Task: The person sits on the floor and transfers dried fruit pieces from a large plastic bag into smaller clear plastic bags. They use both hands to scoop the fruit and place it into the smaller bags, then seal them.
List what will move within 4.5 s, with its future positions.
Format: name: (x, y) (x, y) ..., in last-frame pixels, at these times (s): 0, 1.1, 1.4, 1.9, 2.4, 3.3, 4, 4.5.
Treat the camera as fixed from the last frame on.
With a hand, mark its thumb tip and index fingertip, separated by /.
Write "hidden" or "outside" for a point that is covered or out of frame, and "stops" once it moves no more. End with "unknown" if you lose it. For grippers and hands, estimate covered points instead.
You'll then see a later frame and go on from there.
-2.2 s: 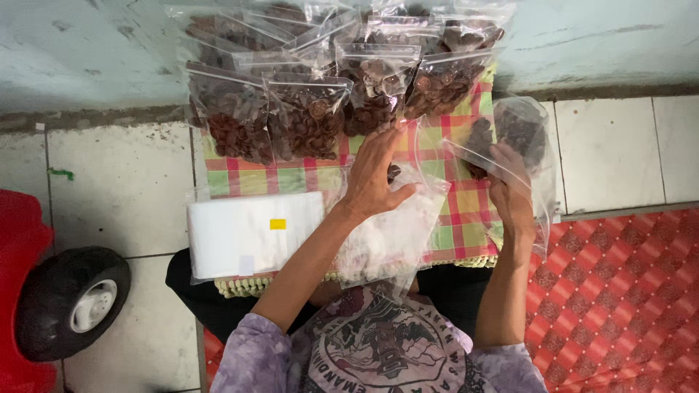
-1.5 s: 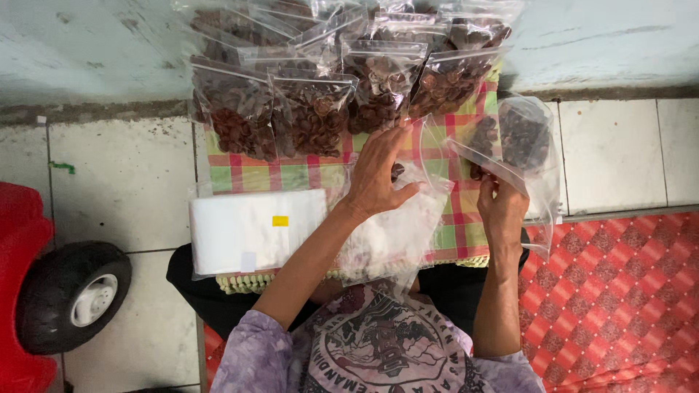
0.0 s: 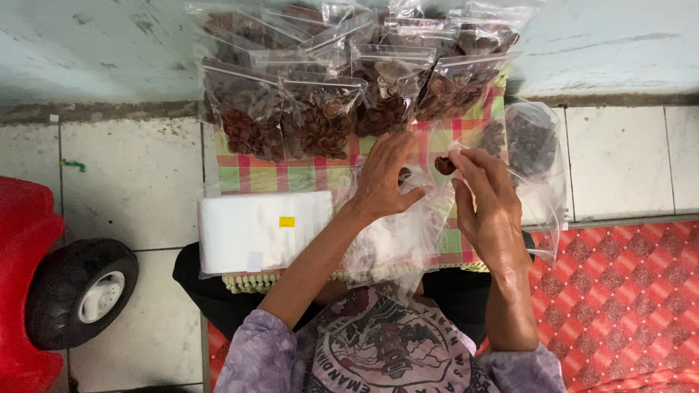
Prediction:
brown dried fruit pieces: hidden hidden hidden (484, 182) (489, 184) (464, 173) (432, 194) (435, 194)
right hand: (459, 178)/(453, 152) (460, 154)/(496, 121) (461, 168)/(478, 147) (483, 196)/(497, 174) (486, 190)/(492, 178) (457, 176)/(462, 157) (466, 166)/(457, 146) (440, 203)/(446, 199)

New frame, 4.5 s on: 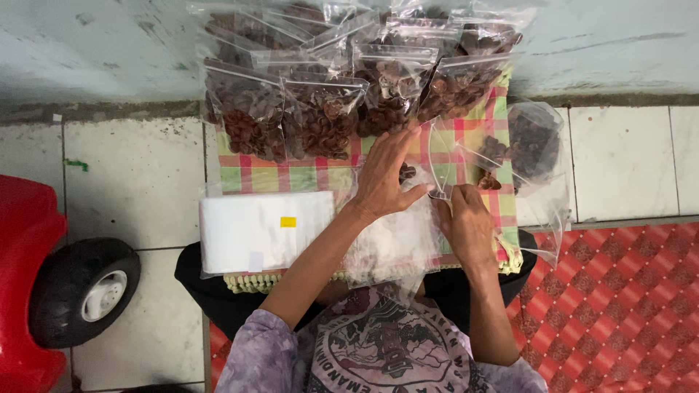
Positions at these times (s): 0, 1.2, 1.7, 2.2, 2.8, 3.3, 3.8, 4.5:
small clear zip bag: (425, 158) (423, 158) (433, 158) (437, 166) (437, 166) (447, 167) (435, 183) (432, 194)
left hand: (437, 187)/(419, 128) (436, 201)/(418, 130) (409, 159)/(407, 141) (415, 177)/(416, 164) (399, 155)/(405, 149) (406, 158)/(410, 154) (386, 134)/(408, 138) (396, 140)/(412, 142)
right hand: (442, 203)/(448, 200) (430, 174)/(433, 178) (453, 189)/(451, 177) (448, 199)/(439, 193) (452, 193)/(447, 190) (473, 187)/(482, 169) (475, 201)/(472, 202) (472, 205)/(474, 220)

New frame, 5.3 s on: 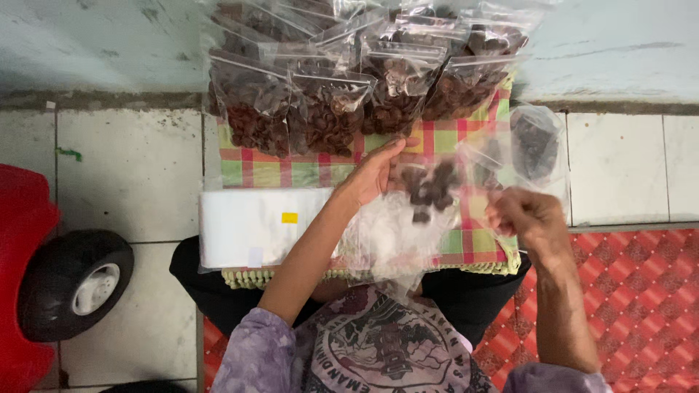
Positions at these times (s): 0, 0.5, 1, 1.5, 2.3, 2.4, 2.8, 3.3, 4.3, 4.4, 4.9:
small clear zip bag: (448, 183) (446, 164) (453, 161) (454, 163) (446, 161) (444, 158) (444, 157) (439, 158) stops
left hand: (403, 143)/(417, 143) (414, 157)/(418, 141) (417, 167)/(418, 127) (417, 157)/(435, 167) (419, 163)/(433, 166) (416, 162)/(425, 157) (415, 157)/(420, 147) (408, 149)/(410, 138) (399, 148)/(414, 145) stops
right hand: (493, 194)/(489, 213) (458, 179)/(467, 170) (475, 157)/(475, 170) (479, 161)/(476, 179) (480, 165)/(472, 173) (478, 168)/(473, 176) (474, 169)/(472, 179) (498, 208)/(489, 206) (490, 189)/(491, 178) (490, 189)/(492, 177) (496, 194)/(496, 177)

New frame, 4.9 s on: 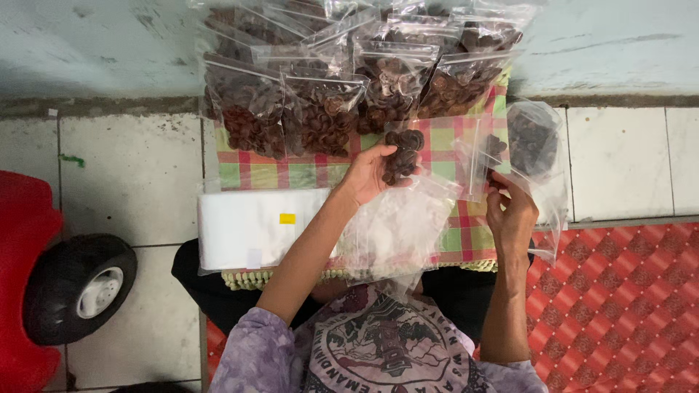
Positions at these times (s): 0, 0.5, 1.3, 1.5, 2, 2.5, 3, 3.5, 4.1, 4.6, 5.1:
brown dried fruit piece: (495, 183) (501, 192) (490, 171) (488, 172) (384, 201) (384, 201) (386, 207) (428, 193) (494, 172) (486, 171) (485, 166)
brown dried fruit piece: hidden (503, 195) (492, 175) (490, 176) (425, 210) (425, 210) hidden hidden hidden hidden hidden
right hand: (494, 192)/(494, 175) (501, 199)/(514, 183) (502, 174)/(504, 160) (501, 175)/(509, 157) (495, 165)/(498, 158) (381, 239)/(386, 202) (380, 221)/(377, 216) (417, 215)/(416, 209) (498, 163)/(508, 158) (490, 167)/(495, 158) (490, 160)/(497, 151)

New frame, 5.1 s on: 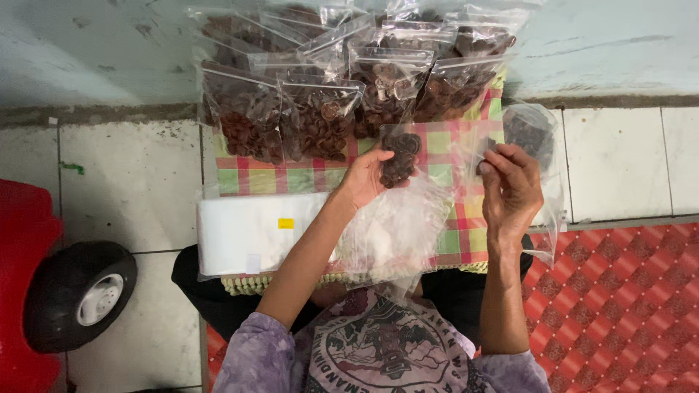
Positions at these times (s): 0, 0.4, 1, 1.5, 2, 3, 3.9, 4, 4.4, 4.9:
small clear zip bag: (433, 157) (433, 156) (433, 156) (436, 159) (435, 160) (437, 163) (441, 168) (442, 169) (431, 158) (429, 157)
brown dried fruit piece: (481, 168) (418, 161) hidden hidden hidden hidden hidden hidden hidden hidden
brown dried fruit piece: hidden hidden (489, 173) (484, 173) (472, 183) (427, 184) (425, 193) hidden hidden hidden
left hand: (394, 154)/(403, 143) (391, 152)/(400, 141) (393, 150)/(403, 142) (395, 157)/(402, 138) (395, 156)/(401, 137) (396, 159)/(402, 140) (414, 174)/(415, 150) (416, 176)/(418, 156) (395, 150)/(402, 148) (390, 152)/(401, 149)
right hand: (486, 163)/(492, 153) (488, 171)/(487, 157) (496, 177)/(495, 154) (490, 176)/(514, 146) (479, 182)/(506, 146) (442, 214)/(469, 140) (465, 211)/(441, 153) (458, 203)/(445, 148) (509, 221)/(494, 206) (486, 175)/(484, 136)

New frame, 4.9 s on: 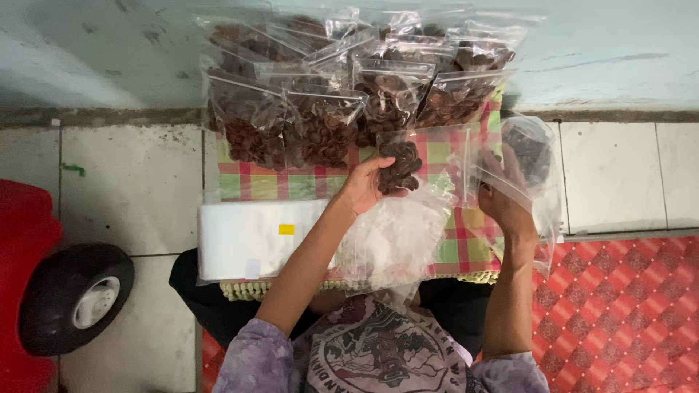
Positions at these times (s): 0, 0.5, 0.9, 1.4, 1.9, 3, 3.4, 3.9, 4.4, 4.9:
brown dried fruit pieces: hidden hidden hidden hidden hidden (488, 195) (490, 196) (487, 210) (490, 181) (484, 178)
right hand: (485, 185)/(483, 147) (479, 203)/(482, 191) (498, 177)/(494, 164) (489, 176)/(480, 167) (505, 190)/(502, 181) (480, 205)/(487, 184) (482, 202)/(487, 186) (476, 220)/(490, 200) (481, 193)/(492, 173) (490, 186)/(485, 166)

